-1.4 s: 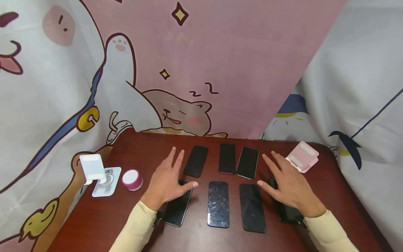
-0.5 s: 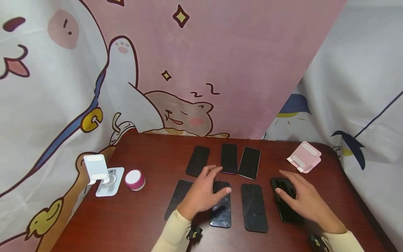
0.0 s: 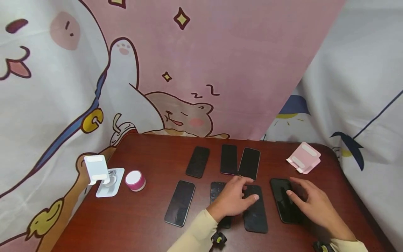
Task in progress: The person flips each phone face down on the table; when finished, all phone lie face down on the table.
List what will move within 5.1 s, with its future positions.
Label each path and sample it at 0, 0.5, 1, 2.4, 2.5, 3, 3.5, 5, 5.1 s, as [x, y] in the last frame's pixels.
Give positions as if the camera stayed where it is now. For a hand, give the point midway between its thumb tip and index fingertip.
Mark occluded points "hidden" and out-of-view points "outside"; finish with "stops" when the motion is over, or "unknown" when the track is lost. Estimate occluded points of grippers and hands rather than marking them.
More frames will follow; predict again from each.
left hand: [260, 189] [281, 198] [286, 200] [289, 203] [287, 200] [284, 196] [285, 198] [270, 194] [263, 193]
right hand: [293, 186] [298, 191] [300, 190] [296, 193] [299, 192] [301, 189] [302, 193] [287, 194] [283, 193]

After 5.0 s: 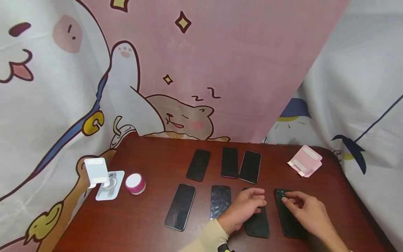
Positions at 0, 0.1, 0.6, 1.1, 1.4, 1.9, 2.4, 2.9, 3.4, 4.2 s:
black phone: [256, 218] [256, 218] [256, 218] [256, 218] [254, 211] [257, 210] [260, 210] [261, 205] [257, 207] [254, 208]
left hand: [271, 198] [265, 197] [246, 199] [246, 201] [248, 200] [256, 204] [257, 204] [257, 204] [253, 203] [251, 202]
right hand: [289, 197] [284, 196] [266, 197] [265, 197] [262, 200] [258, 199] [266, 198] [269, 195] [268, 200] [266, 200]

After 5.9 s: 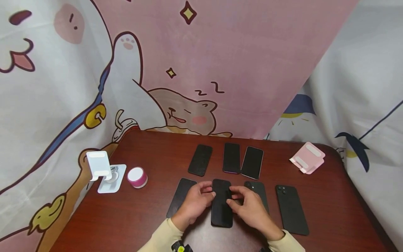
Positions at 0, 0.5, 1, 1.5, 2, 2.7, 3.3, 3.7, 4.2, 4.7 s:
black phone with smudged screen: [222, 203] [225, 203] [231, 203] [236, 204] [230, 202] [230, 203] [230, 200] [231, 194] stops
left hand: [219, 189] [224, 189] [234, 193] [231, 193] [226, 193] [226, 194] [224, 192] [221, 190] [194, 183] [177, 183]
right hand: [233, 195] [227, 194] [232, 191] [239, 193] [236, 191] [241, 196] [242, 195] [236, 193] [212, 191] [199, 191]

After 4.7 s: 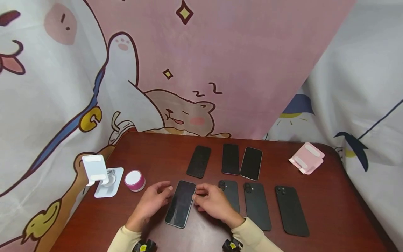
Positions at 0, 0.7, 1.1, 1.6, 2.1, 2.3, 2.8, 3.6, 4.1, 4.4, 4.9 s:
light blue phone: [181, 204] [179, 203] [181, 203] [191, 205] [195, 204] [195, 202] [191, 198] [190, 202] stops
left hand: [175, 186] [179, 187] [184, 187] [196, 191] [198, 194] [193, 191] [191, 192] [186, 195] [187, 195] [186, 190] [188, 169]
right hand: [197, 193] [194, 197] [193, 197] [195, 195] [200, 197] [201, 195] [199, 192] [201, 198] [203, 199] [206, 191] [208, 171]

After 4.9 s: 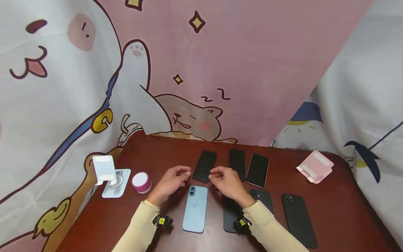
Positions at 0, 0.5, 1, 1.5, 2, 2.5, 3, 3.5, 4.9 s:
black phone: [205, 166] [205, 166] [205, 166] [203, 167] [206, 167] [208, 165] [206, 163] [210, 165] [212, 159]
left hand: [194, 172] [199, 163] [201, 162] [203, 162] [210, 163] [207, 161] [205, 160] [207, 162] [232, 162]
right hand: [214, 175] [218, 163] [217, 161] [214, 163] [210, 160] [213, 159] [216, 156] [221, 160] [245, 156]

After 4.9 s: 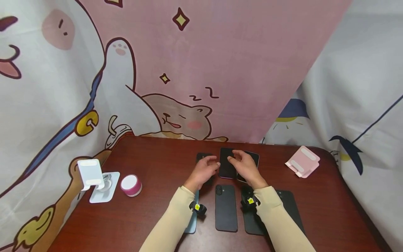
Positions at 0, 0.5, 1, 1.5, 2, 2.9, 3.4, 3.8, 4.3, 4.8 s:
left hand: [223, 160] [225, 160] [222, 160] [229, 160] [232, 162] [224, 161] [224, 161] [226, 161] [225, 162] [235, 161]
right hand: [236, 154] [238, 155] [233, 157] [230, 158] [235, 158] [237, 156] [237, 160] [235, 161] [237, 161] [247, 159]

